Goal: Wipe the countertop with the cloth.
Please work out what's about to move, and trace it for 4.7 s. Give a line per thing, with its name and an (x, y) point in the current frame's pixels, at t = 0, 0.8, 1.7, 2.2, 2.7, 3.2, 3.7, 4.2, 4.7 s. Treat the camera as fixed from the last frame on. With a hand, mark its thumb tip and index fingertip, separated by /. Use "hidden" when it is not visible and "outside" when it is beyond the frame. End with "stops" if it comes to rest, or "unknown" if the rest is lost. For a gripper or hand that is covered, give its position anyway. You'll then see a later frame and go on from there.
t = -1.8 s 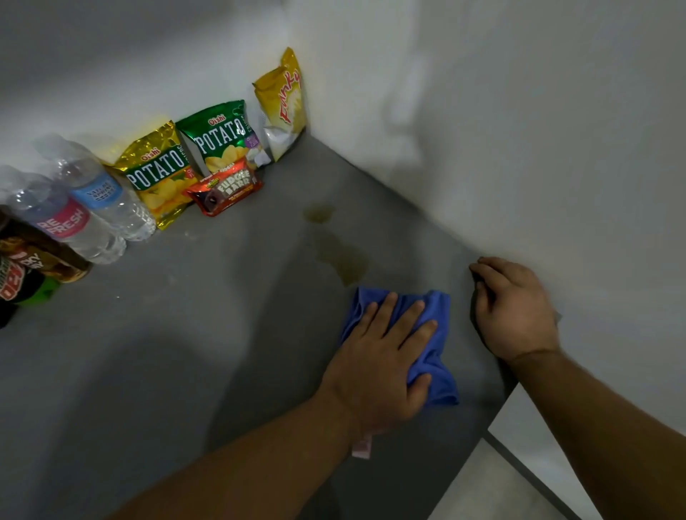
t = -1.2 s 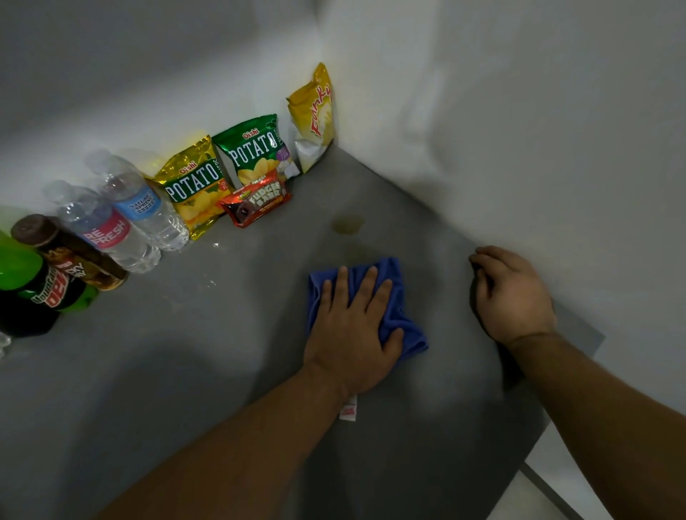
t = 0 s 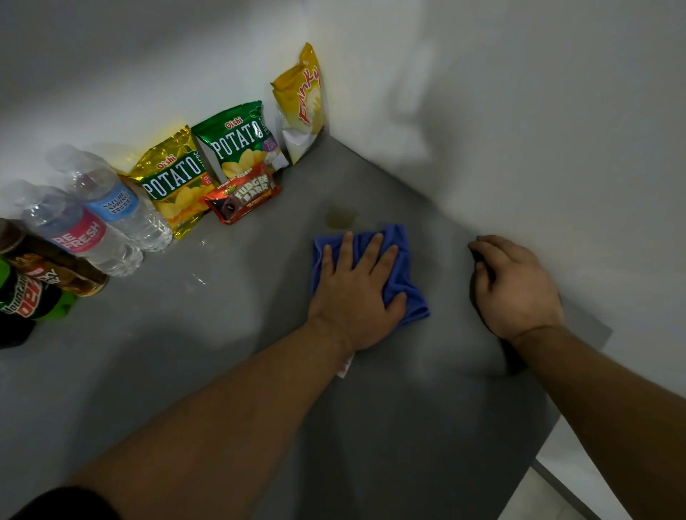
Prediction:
blue cloth: (367, 274) (397, 282) (305, 257) (298, 259) (313, 256) (321, 247) (339, 235) (372, 235) (364, 216)
left hand: (403, 292)/(390, 246) (425, 300)/(415, 255) (340, 264)/(322, 223) (331, 267)/(312, 226) (348, 269)/(327, 222) (356, 261)/(330, 215) (373, 249)/(360, 201) (406, 249)/(399, 206) (403, 228)/(393, 188)
right hand: (484, 268)/(479, 246) (484, 268)/(480, 245) (452, 242)/(446, 224) (439, 229)/(440, 219) (440, 233)/(440, 218) (440, 233)/(440, 218) (441, 237)/(440, 218) (449, 241)/(445, 227) (503, 274)/(503, 263)

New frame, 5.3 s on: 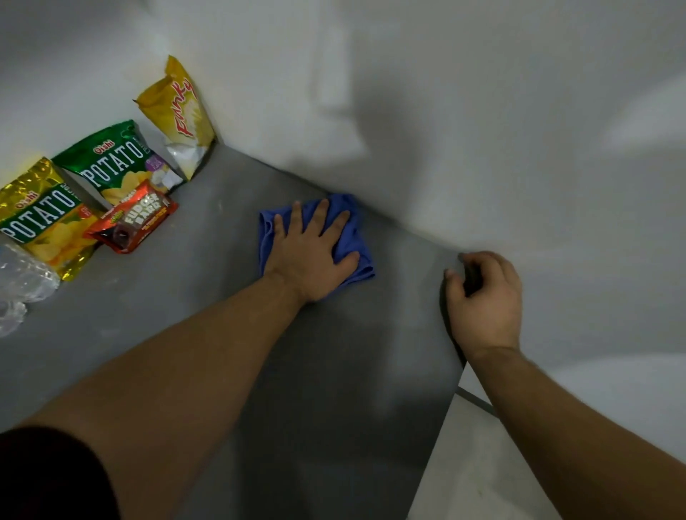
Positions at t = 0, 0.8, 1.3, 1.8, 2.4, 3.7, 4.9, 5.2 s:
blue cloth: (316, 243) (367, 291) (394, 306) (417, 315) (432, 321) (445, 325) outside outside
left hand: (356, 255)/(343, 213) (392, 311)/(401, 263) (429, 327)/(429, 275) (455, 333)/(455, 282) (442, 352)/(431, 309) (343, 383)/(346, 354) outside outside
right hand: (452, 274)/(462, 263) (498, 283)/(479, 302) (490, 278)/(475, 297) (482, 281)/(466, 294) (485, 286)/(485, 285) (408, 325)/(412, 281) outside outside

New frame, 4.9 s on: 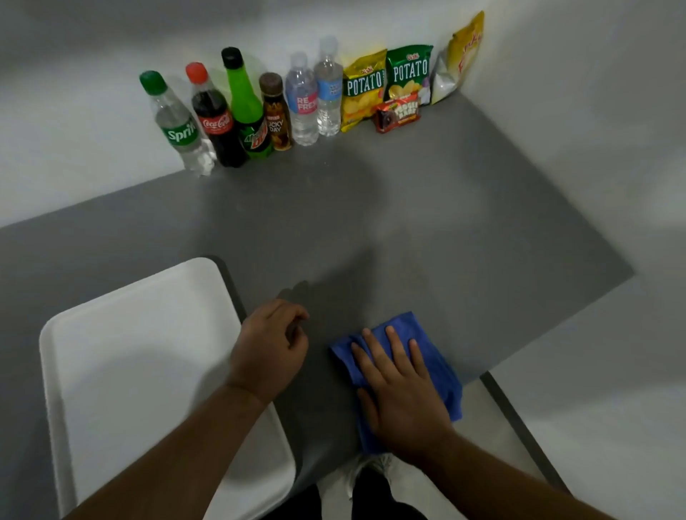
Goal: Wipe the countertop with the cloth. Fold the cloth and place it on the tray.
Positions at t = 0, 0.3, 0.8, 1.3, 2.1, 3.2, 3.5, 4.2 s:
blue cloth: (398, 375) (365, 372) (330, 334) (330, 336) (285, 405) outside (213, 483) (221, 497)
left hand: (294, 330)/(303, 319) (276, 341)/(286, 327) (256, 318)/(266, 302) (309, 306)/(296, 295) (236, 386)/(240, 350) outside (153, 503)/(150, 491) (176, 515)/(175, 476)
right hand: (358, 390)/(358, 348) (324, 389)/(315, 346) (296, 341)/(290, 304) (353, 337)/(366, 300) (310, 374)/(298, 360) outside/(253, 514) (258, 437)/(255, 410) (271, 474)/(265, 458)

